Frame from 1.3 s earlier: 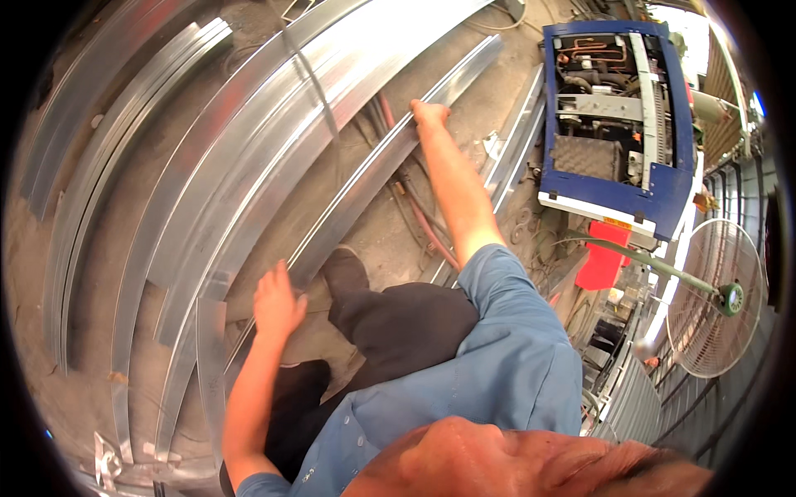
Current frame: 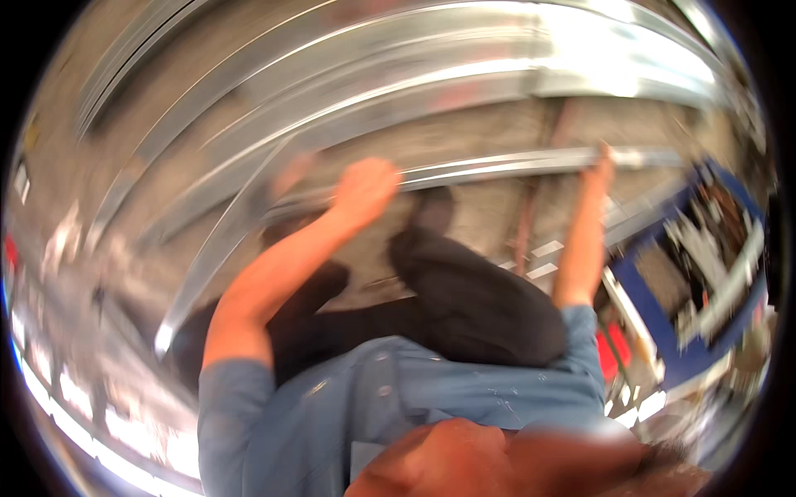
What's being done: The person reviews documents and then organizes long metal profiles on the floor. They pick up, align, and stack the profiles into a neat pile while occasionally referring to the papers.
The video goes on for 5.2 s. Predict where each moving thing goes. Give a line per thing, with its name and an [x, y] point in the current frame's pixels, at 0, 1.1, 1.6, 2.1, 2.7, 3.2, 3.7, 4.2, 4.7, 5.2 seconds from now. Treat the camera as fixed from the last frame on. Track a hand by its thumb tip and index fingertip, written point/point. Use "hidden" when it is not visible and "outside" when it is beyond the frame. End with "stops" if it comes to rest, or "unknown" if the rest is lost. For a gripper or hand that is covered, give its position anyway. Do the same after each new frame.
bundle of narrow silver metal profiles: [479, 168] [498, 164] [503, 160] [510, 149] [516, 147] [505, 146] [498, 140] [505, 142] [519, 141] [524, 156]
left hand: [394, 192]/[396, 184] [423, 184]/[423, 179] [428, 180]/[424, 175] [427, 174]/[436, 148] [439, 186]/[444, 168] [422, 169]/[441, 145] [424, 168]/[437, 146] [422, 167]/[435, 147] [420, 164]/[436, 136] [393, 197]/[388, 164]
right hand: [608, 149]/[600, 146] [630, 143]/[619, 142] [630, 138]/[617, 140] [634, 135]/[613, 136] [626, 143]/[627, 144] [609, 118]/[619, 139] [606, 107]/[602, 110] [603, 105]/[598, 104] [600, 127]/[609, 142] [580, 126]/[602, 161]

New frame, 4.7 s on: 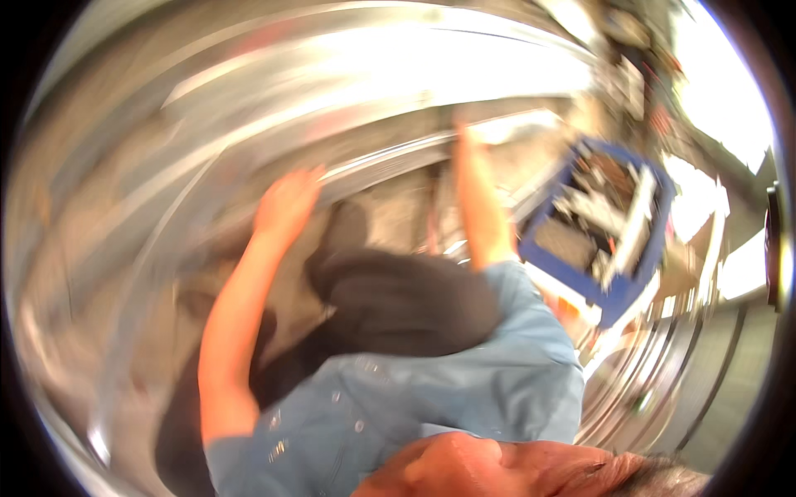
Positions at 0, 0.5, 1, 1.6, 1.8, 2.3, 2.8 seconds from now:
bundle of narrow silver metal profiles: [386, 160] [392, 172] [417, 167] [420, 170] [439, 179] [454, 178] [461, 212]
left hand: [303, 198]/[316, 166] [282, 237]/[271, 206] [279, 251]/[277, 233] [255, 278]/[260, 232] [298, 258]/[313, 214] [411, 200]/[420, 175] [433, 229]/[438, 202]
right hand: [452, 133]/[462, 144] [435, 136]/[459, 161] [440, 149]/[443, 152] [447, 151]/[444, 148] [473, 155]/[467, 153] [405, 228]/[400, 206] [399, 243]/[407, 230]

